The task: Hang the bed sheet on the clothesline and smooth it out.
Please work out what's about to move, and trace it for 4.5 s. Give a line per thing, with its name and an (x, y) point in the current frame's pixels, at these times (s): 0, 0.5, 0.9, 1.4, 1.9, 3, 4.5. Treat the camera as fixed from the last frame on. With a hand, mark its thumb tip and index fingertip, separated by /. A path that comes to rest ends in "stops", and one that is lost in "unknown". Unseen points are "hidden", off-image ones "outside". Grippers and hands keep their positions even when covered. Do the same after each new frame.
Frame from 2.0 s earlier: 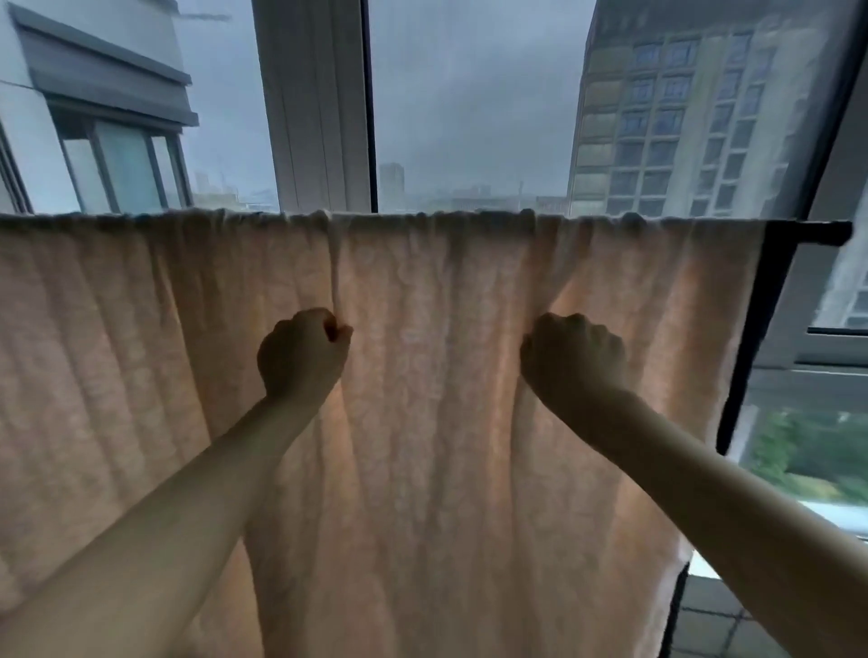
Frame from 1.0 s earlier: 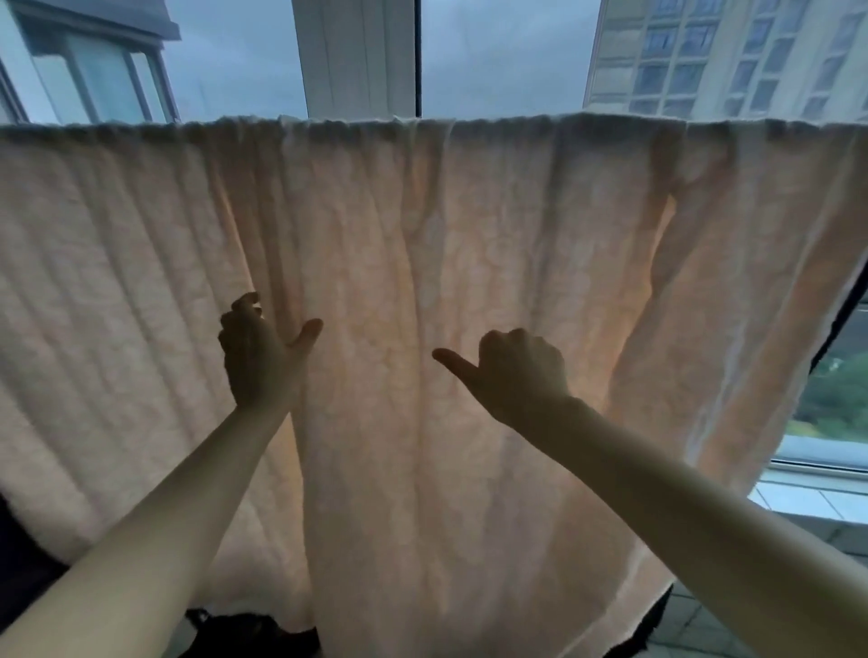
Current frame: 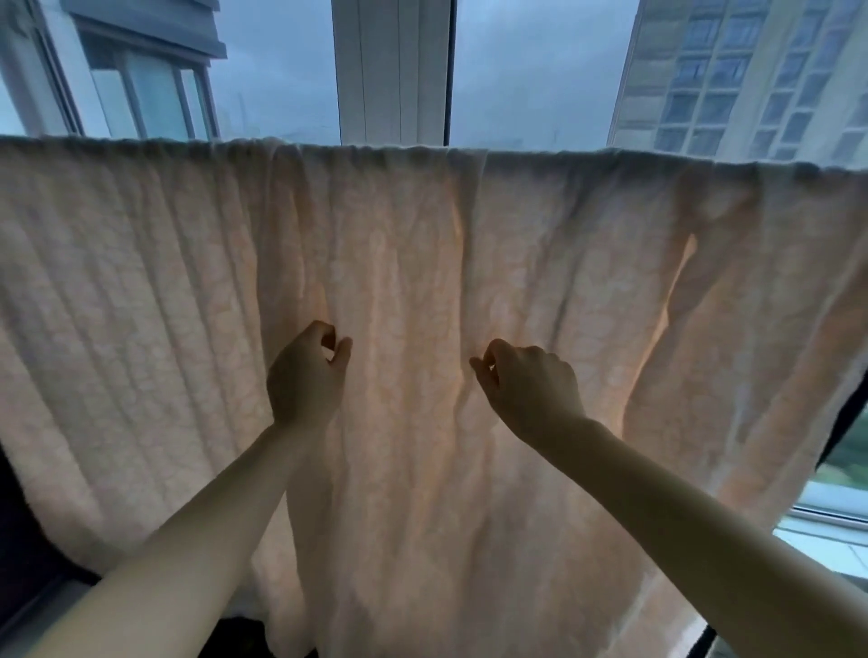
pink leaf-patterned bed sheet with dark trim: (414, 393) (464, 338) (496, 321) (539, 305) (551, 303) (525, 286) (459, 280)
left hand: (352, 333)/(341, 342) (444, 185)/(440, 169) (577, 166)/(584, 144) (583, 156)/(588, 149) (535, 136)/(537, 145) (497, 147)/(500, 153) (421, 132)/(422, 141)
right hand: (473, 355)/(491, 367) (594, 221)/(594, 191) (694, 170)/(691, 154) (805, 161)/(790, 168) outside (676, 152)/(664, 145) (627, 154)/(623, 154)

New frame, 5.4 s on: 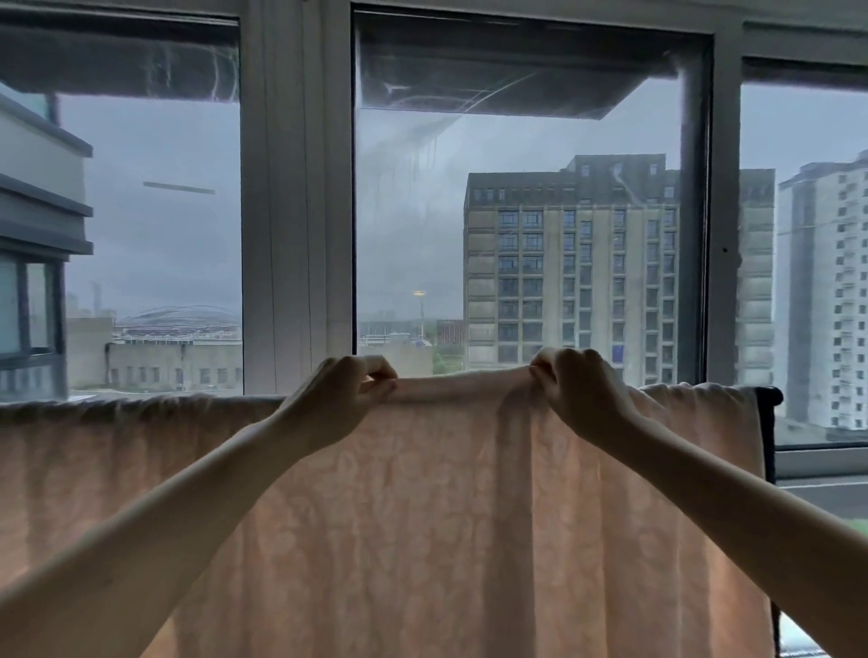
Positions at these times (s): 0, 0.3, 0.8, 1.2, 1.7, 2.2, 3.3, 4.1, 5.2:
pink leaf-patterned bed sheet with dark trim: (407, 522) (390, 533) (356, 528) (380, 518) (379, 525) (341, 523) (171, 537) (187, 528) (150, 512)
left hand: (395, 381)/(398, 384) (343, 397)/(346, 397) (282, 403)/(286, 391) (349, 364)/(353, 367) (286, 388)/(290, 395) (254, 388)/(254, 401) (126, 404)/(131, 407) (121, 390)/(133, 397) (104, 401)/(114, 399)
right hand: (531, 365)/(534, 377) (488, 376)/(489, 388) (395, 389)/(396, 394) (463, 356)/(464, 369) (478, 386)/(476, 398) (431, 376)/(440, 390) (213, 409)/(234, 397) (354, 386)/(352, 399) (295, 399)/(290, 389)

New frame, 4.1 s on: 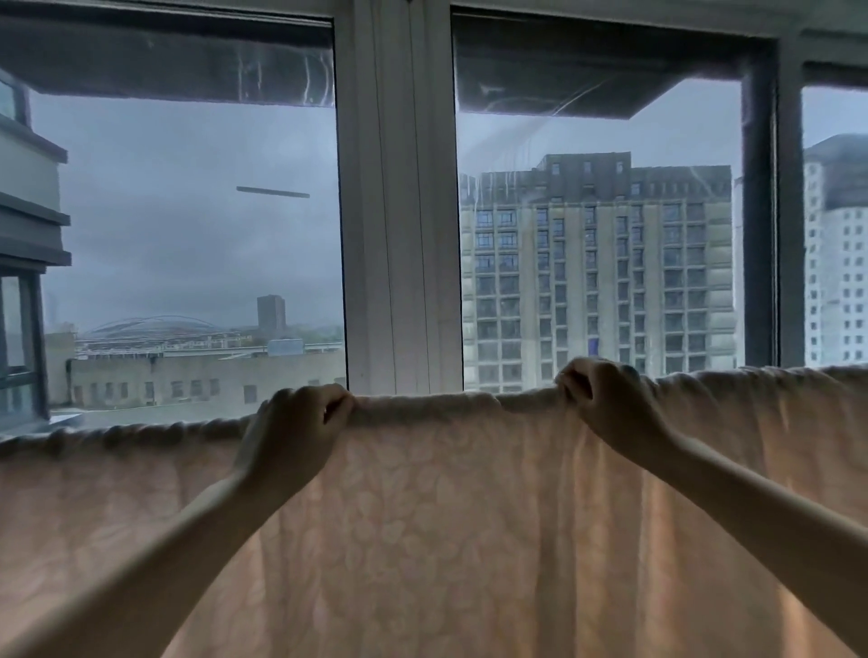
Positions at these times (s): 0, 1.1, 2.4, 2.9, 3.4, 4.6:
pink leaf-patterned bed sheet with dark trim: (441, 529) (401, 516) (290, 532) (172, 569) (180, 564) (83, 587)
left hand: (348, 395)/(354, 402) (350, 407)/(341, 405) (174, 427)/(189, 419) (131, 427)/(146, 434) (152, 392)/(145, 406) outside
right hand: (565, 381)/(564, 393) (500, 397)/(494, 387) (287, 418)/(303, 412) (226, 413)/(239, 425) (258, 382)/(259, 391) (147, 431)/(161, 422)

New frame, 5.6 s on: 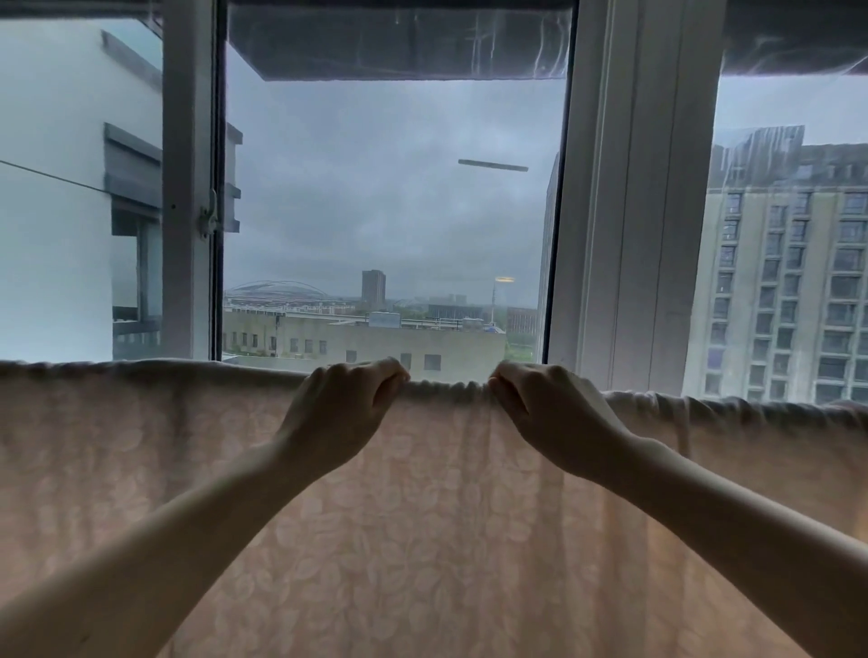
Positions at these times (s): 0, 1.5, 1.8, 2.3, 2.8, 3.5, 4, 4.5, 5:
pink leaf-patterned bed sheet with dark trim: (434, 522) (219, 495) (205, 486) (182, 490) (181, 478) (114, 480) (50, 462) (19, 484) (1, 520)
left hand: (404, 374)/(407, 376) (252, 356)/(254, 365) (158, 344)/(177, 343) (82, 366)/(95, 365) (113, 359)/(123, 373) outside/(17, 362) outside outside outside
right hand: (490, 376)/(503, 396) (258, 363)/(281, 367) (241, 357)/(259, 354) (191, 361)/(213, 370) (163, 360)/(183, 360) (65, 359)/(93, 371) (7, 346)/(16, 362) outside/(9, 366) outside

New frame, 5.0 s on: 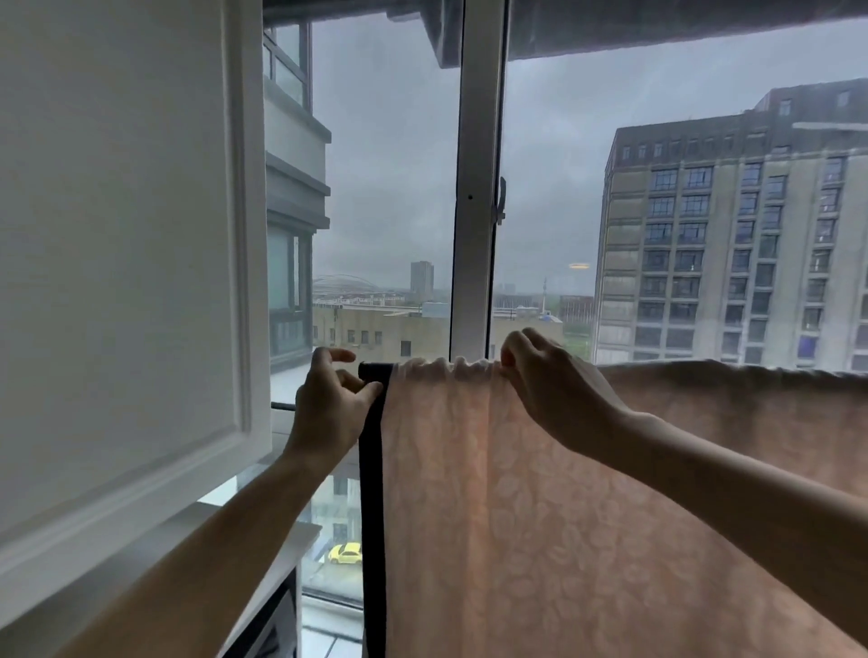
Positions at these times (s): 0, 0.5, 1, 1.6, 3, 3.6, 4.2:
pink leaf-patterned bed sheet with dark trim: (590, 529) (615, 614) (580, 645) (555, 580) (555, 612) (530, 592) (538, 568)
left hand: (382, 382)/(355, 355) (397, 471)/(381, 440) (372, 576)/(381, 564) (371, 563)/(358, 544) (369, 634)/(368, 630) outside (374, 440)/(380, 435)
right hand: (501, 363)/(508, 365) (486, 431)/(461, 406) (410, 525)/(357, 494) (386, 572)/(393, 545) (393, 573)/(404, 553) (372, 532)/(382, 541) (386, 463)/(397, 448)

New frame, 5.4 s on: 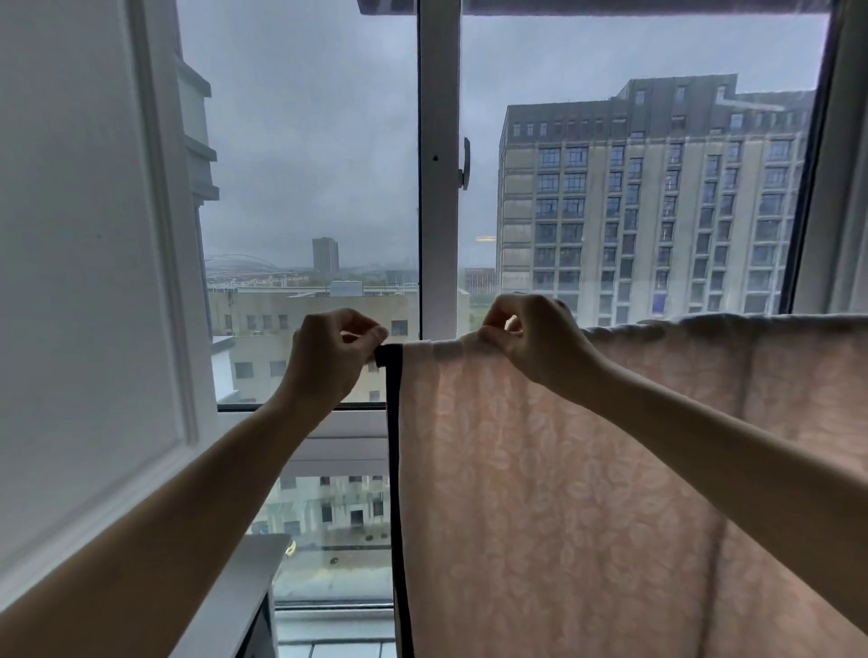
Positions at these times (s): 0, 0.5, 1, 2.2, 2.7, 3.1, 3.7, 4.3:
pink leaf-patterned bed sheet with dark trim: (617, 495) (602, 509) (529, 491) (550, 501) (470, 521) (481, 528) (449, 518) (557, 513)
left hand: (383, 331)/(379, 335) (405, 363)/(396, 365) (257, 333)/(263, 346) (319, 339)/(316, 336) (218, 407)/(215, 412) (238, 400)/(240, 407) (166, 457)/(167, 472) (357, 448)/(359, 445)
right hand: (479, 333)/(485, 332) (472, 334)/(473, 334) (386, 296)/(386, 297) (486, 304)/(490, 311) (391, 333)/(393, 340) (469, 338)/(468, 335) (376, 317)/(378, 324) (444, 341)/(455, 342)

